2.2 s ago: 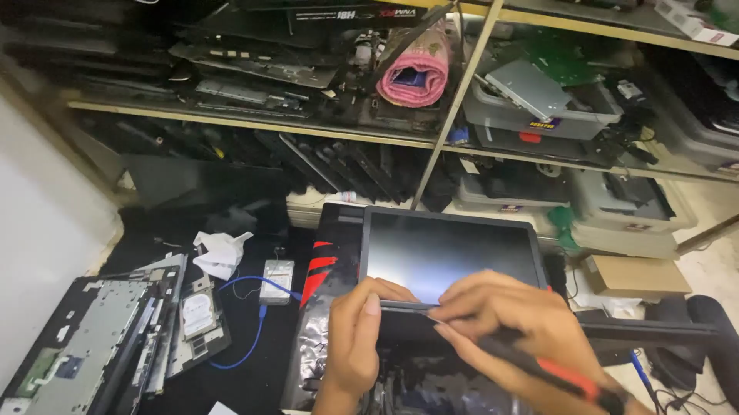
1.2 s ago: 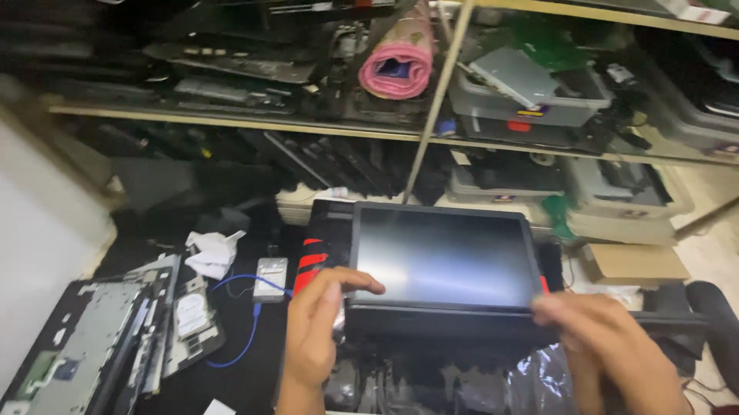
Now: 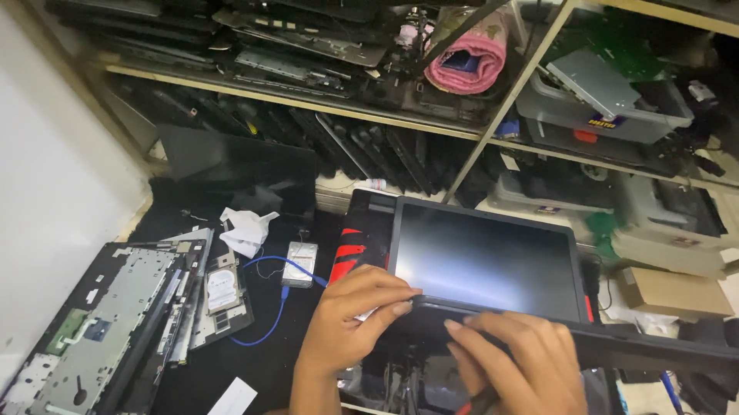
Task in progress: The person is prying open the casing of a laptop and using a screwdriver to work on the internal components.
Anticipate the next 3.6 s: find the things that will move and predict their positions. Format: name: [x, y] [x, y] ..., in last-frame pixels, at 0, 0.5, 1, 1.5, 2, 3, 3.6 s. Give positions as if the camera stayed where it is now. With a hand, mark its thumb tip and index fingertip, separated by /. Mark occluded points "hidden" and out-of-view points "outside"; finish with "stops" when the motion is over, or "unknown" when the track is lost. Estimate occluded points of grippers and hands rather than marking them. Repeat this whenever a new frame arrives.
black Dell laptop: [485, 295] [484, 286] [484, 281] [514, 306] [643, 326] [676, 338] [677, 338]
red and black screwdriver: [476, 403] [454, 386] [452, 378] outside outside outside outside
left hand: [409, 303]/[419, 293] [408, 300]/[418, 291] [406, 299]/[423, 292] [458, 320]/[460, 303] [670, 389]/[657, 351] [674, 382]/[648, 352] [660, 386]/[623, 346]
right hand: [458, 338]/[452, 324] [455, 325]/[445, 307] [476, 340]/[447, 314] outside/[491, 381] outside outside outside

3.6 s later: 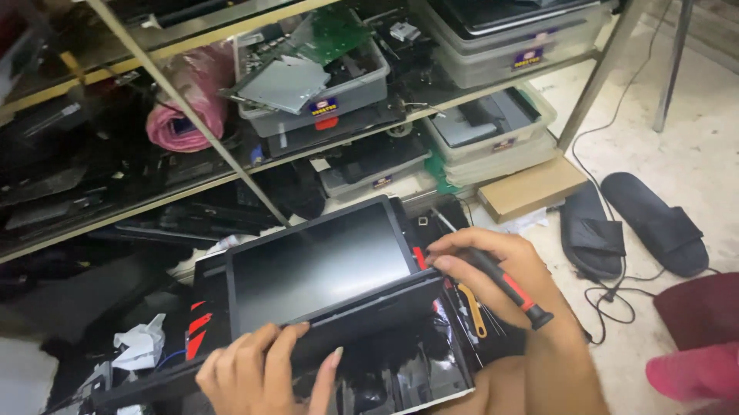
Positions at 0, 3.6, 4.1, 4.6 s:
black Dell laptop: [329, 300] [354, 285] [342, 300] [326, 302]
red and black screwdriver: [497, 274] [467, 302] [473, 302] [507, 283]
right hand: [443, 259]/[432, 256] [440, 300]/[433, 294] [441, 303]/[434, 291] [480, 249]/[467, 244]

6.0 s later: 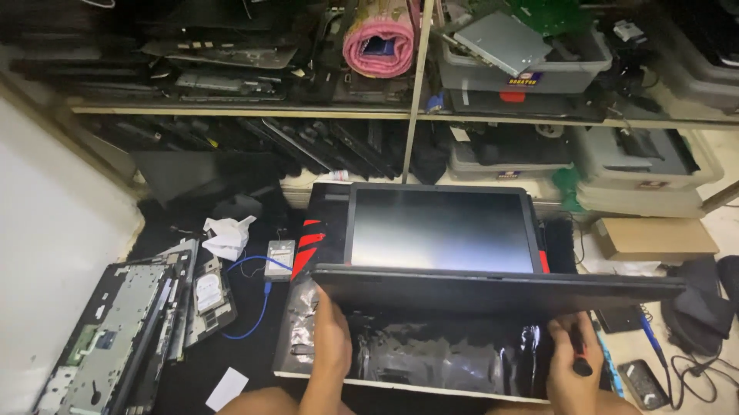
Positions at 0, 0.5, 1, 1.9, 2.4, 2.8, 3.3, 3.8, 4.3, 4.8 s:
black Dell laptop: [442, 265] [456, 281] [472, 295] [454, 298] [455, 296] [444, 304] [445, 300] [446, 292] [449, 296] [453, 298]
red and black screwdriver: [577, 346] [616, 336] hidden hidden hidden hidden hidden hidden hidden hidden
long black laptop battery: [337, 195] [337, 195] [337, 195] [337, 195] [337, 195] [424, 169] [530, 114] [553, 76] [538, 91] [508, 100]
left hand: [316, 287]/[342, 265] [344, 314]/[356, 280] [390, 370]/[421, 361] [334, 314]/[339, 290] [352, 200]/[352, 187] [356, 204]/[356, 182] [413, 161]/[417, 139] [473, 105]/[459, 96] [473, 104]/[477, 82] [474, 138]/[488, 119]
right hand: [556, 326]/[557, 319] [587, 308]/[590, 303] [617, 278]/[604, 273] unknown

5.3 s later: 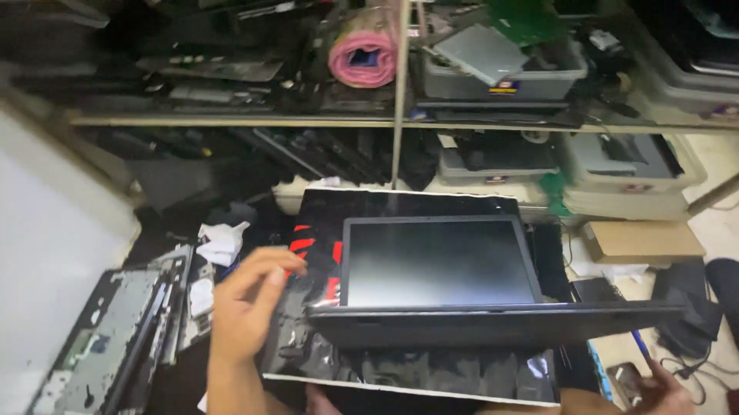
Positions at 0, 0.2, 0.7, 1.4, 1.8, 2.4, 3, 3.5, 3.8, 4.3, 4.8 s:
black Dell laptop: [441, 297] [441, 297] [420, 292] [411, 298] [419, 296] [451, 294] [450, 296] [453, 293] [457, 295] [463, 295] [458, 299]
red and black screwdriver: hidden [645, 359] [332, 382] hidden hidden [607, 368] [604, 370] [612, 367] [619, 369] [624, 362] [628, 354]
left hand: [279, 269]/[298, 272] [275, 294]/[293, 301] [285, 320]/[299, 309] [286, 324]/[285, 315] [293, 320]/[292, 309] [303, 336]/[307, 316] [306, 342]/[310, 325] [307, 340]/[314, 320] [303, 341]/[315, 318] [318, 355]/[332, 333] [338, 350]/[329, 345]
right hand: [658, 366]/[642, 361] [648, 367]/[606, 389] [334, 388]/[315, 381] [468, 364]/[440, 353] [649, 322]/[661, 309] [578, 336]/[592, 358] [574, 336]/[577, 346] [567, 340]/[585, 341] [572, 337]/[601, 355] [574, 337]/[599, 337] [594, 330]/[601, 335]

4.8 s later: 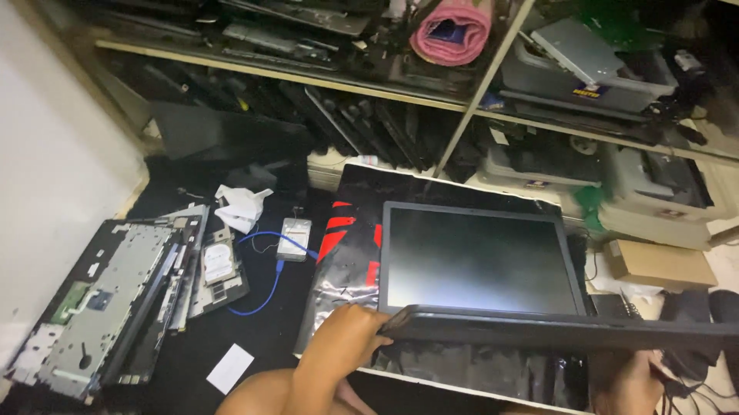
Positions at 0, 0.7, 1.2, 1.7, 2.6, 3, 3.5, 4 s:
black Dell laptop: [480, 300] [481, 271] [472, 265] [460, 263] stops
red and black screwdriver: [661, 375] [639, 309] [601, 394] [444, 391] [422, 375] [417, 383] stops
left hand: [387, 343]/[379, 337] [404, 325]/[398, 315] [397, 322]/[409, 296] [400, 307]/[406, 292] [400, 303]/[410, 288] [401, 302]/[410, 289] [400, 296]/[412, 288] [403, 296]/[412, 289]
right hand: [629, 348]/[631, 353] [615, 298]/[609, 303] [614, 381]/[602, 323] [433, 375]/[435, 338] [419, 334]/[400, 337] [418, 335]/[400, 340] [416, 333]/[395, 336] [417, 334]/[395, 333]

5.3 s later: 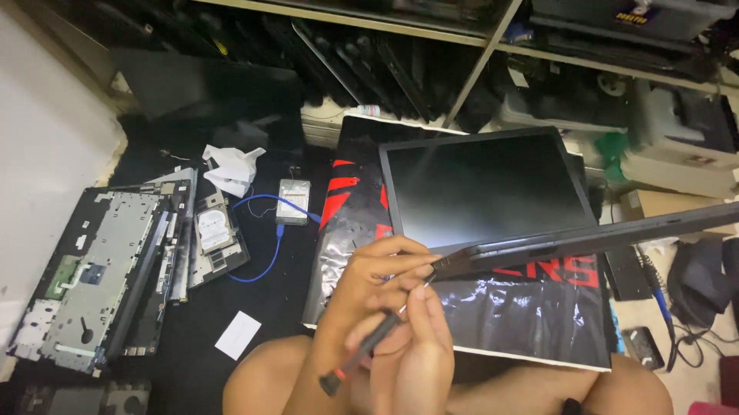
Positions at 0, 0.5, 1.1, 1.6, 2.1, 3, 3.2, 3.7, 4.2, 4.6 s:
black Dell laptop: [494, 231] [490, 228] [502, 224] [505, 223] [519, 222] [506, 224] stops
red and black screwdriver: [369, 342] [425, 362] [435, 349] [435, 349] [574, 328] [549, 296] stops
left hand: [425, 276]/[439, 258] [406, 269]/[423, 258] [420, 277]/[433, 261] [422, 273]/[433, 259] [426, 273]/[438, 259] [425, 275]/[431, 264] [425, 276]/[427, 263] [425, 278]/[430, 261] [423, 276]/[425, 266] [421, 280]/[427, 260]
right hand: [420, 289]/[398, 286] [426, 313]/[405, 317] [430, 305]/[408, 311] [433, 307]/[413, 315] [571, 294]/[571, 305] [615, 261]/[640, 230] [611, 260]/[634, 228] [613, 267]/[633, 235] [614, 265]/[641, 240] [616, 268]/[639, 238]

